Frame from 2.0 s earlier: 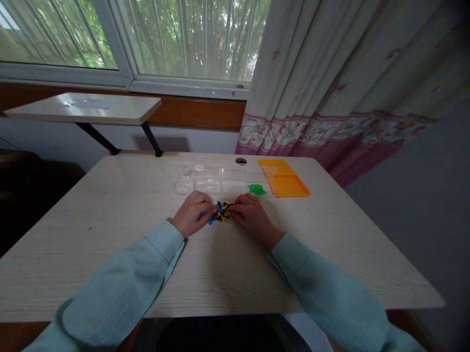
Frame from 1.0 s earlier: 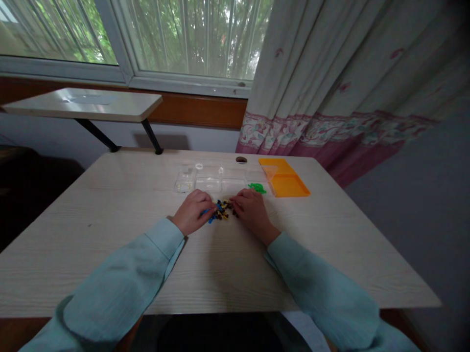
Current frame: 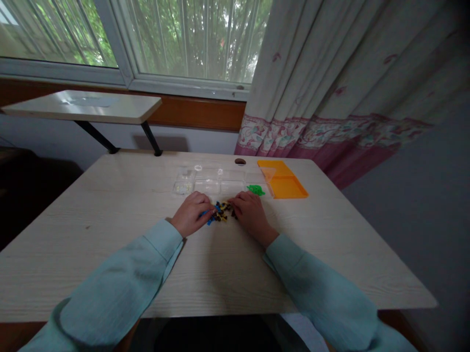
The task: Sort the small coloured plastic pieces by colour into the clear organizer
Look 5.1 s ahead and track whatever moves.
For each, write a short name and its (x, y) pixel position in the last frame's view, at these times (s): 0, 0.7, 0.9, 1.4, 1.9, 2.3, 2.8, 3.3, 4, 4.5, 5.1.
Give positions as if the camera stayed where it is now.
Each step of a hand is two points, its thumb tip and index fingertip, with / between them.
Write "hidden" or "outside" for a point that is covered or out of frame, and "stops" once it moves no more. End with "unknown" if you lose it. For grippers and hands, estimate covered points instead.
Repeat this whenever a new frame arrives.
small pale yellow plastic piece: hidden hidden hidden hidden (220, 206) (218, 207) (211, 204) (193, 188) (190, 187) stops
left hand: (215, 212)/(215, 212) (215, 213)/(215, 214) (215, 212)/(215, 213) (215, 212)/(215, 212) (216, 212)/(218, 209) (215, 212)/(217, 210) (210, 208)/(211, 206) (190, 191)/(191, 191) (187, 189)/(187, 189) stops
right hand: (234, 206)/(229, 203) (232, 205)/(229, 203) (231, 205)/(229, 204) (231, 203)/(229, 203) (224, 210)/(221, 209) (223, 211)/(220, 210) (230, 207)/(226, 205) (228, 213)/(226, 210) stops

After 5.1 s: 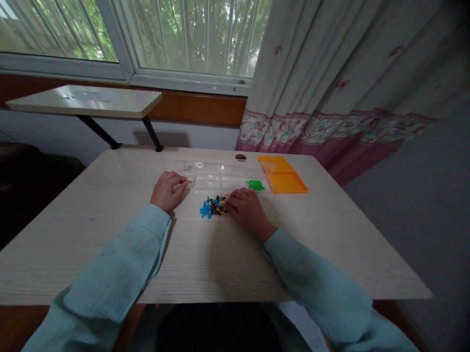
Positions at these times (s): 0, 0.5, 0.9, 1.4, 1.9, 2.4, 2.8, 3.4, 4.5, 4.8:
small pale yellow plastic piece: hidden hidden hidden (222, 200) (219, 202) (220, 201) (203, 187) (184, 180) hidden hidden
left hand: (187, 183)/(188, 183) (184, 183)/(186, 182) (183, 182)/(185, 178) (217, 206)/(221, 200) (217, 206)/(220, 202) (216, 205)/(219, 203) (200, 190)/(203, 188) (181, 180)/(183, 179) (213, 200)/(216, 193) (222, 208)/(221, 201)
right hand: (227, 206)/(227, 205) (229, 203)/(228, 202) (231, 200)/(229, 200) (225, 204)/(223, 204) (225, 205)/(222, 205) (225, 203)/(223, 203) (232, 200)/(228, 196) (229, 202)/(228, 201) (228, 199)/(229, 201) (223, 202)/(225, 206)

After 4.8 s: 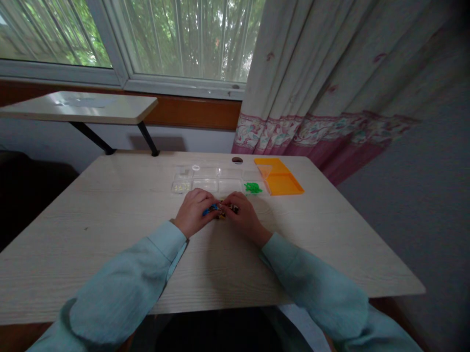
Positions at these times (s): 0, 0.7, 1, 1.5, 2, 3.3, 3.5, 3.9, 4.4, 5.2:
small pale yellow plastic piece: (219, 204) (215, 202) (207, 196) (207, 196) (210, 197) (210, 199) (210, 199) (210, 199) (210, 199) (186, 186)
left hand: (219, 212)/(219, 204) (213, 206)/(214, 204) (206, 197)/(205, 197) (207, 197)/(206, 196) (208, 199)/(208, 199) (207, 200)/(208, 199) (208, 200)/(208, 199) (209, 200)/(209, 199) (208, 200)/(208, 199) (183, 187)/(185, 185)
right hand: (220, 206)/(223, 210) (230, 198)/(228, 200) (230, 201)/(227, 199) (228, 203)/(223, 201) (225, 203)/(222, 202) (222, 207)/(221, 206) (224, 205)/(223, 205) (222, 207)/(221, 205) (223, 206)/(223, 205) (229, 201)/(226, 200)

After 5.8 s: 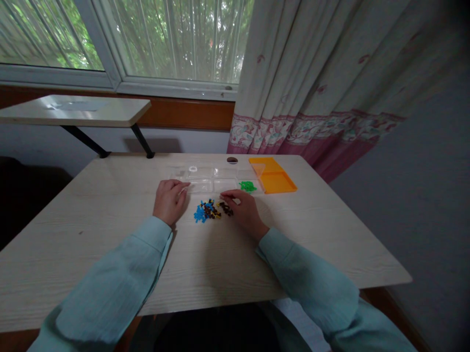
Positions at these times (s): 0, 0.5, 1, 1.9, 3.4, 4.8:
small pale yellow plastic piece: (221, 195) (219, 202) (214, 201) (213, 200) (174, 185) hidden
left hand: (186, 191)/(190, 184) (212, 207)/(216, 203) (212, 206)/(214, 203) (211, 205)/(214, 203) (170, 186)/(172, 184) (204, 207)/(207, 203)
right hand: (224, 197)/(222, 196) (216, 203)/(223, 201) (217, 204)/(214, 204) (219, 205)/(213, 202) (230, 199)/(225, 196) (219, 212)/(212, 210)

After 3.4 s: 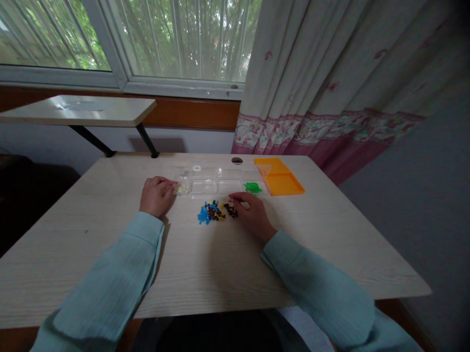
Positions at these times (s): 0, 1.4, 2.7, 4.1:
left hand: (174, 185)/(176, 183) (207, 207)/(210, 204) (213, 208)/(214, 206) (217, 208)/(218, 209)
right hand: (234, 200)/(230, 197) (223, 212)/(216, 211) (224, 215)/(221, 212) (222, 210)/(221, 209)

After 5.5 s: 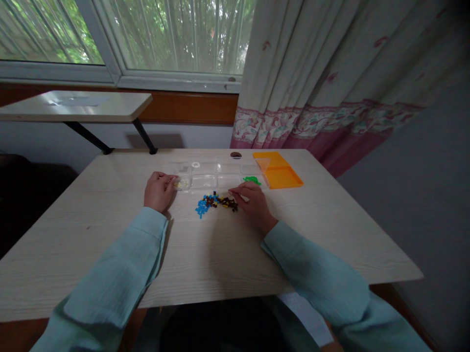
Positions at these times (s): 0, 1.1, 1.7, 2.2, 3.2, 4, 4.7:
left hand: (175, 179)/(177, 177) (203, 193)/(207, 190) (207, 198)/(208, 195) (209, 200)/(206, 196) (198, 186)/(196, 188) (185, 183)/(184, 183) (213, 208)/(216, 204)
right hand: (233, 193)/(229, 193) (229, 199)/(225, 197) (228, 200)/(224, 198) (226, 201)/(222, 198) (224, 200)/(221, 198) (233, 197)/(232, 199) (226, 204)/(226, 203)

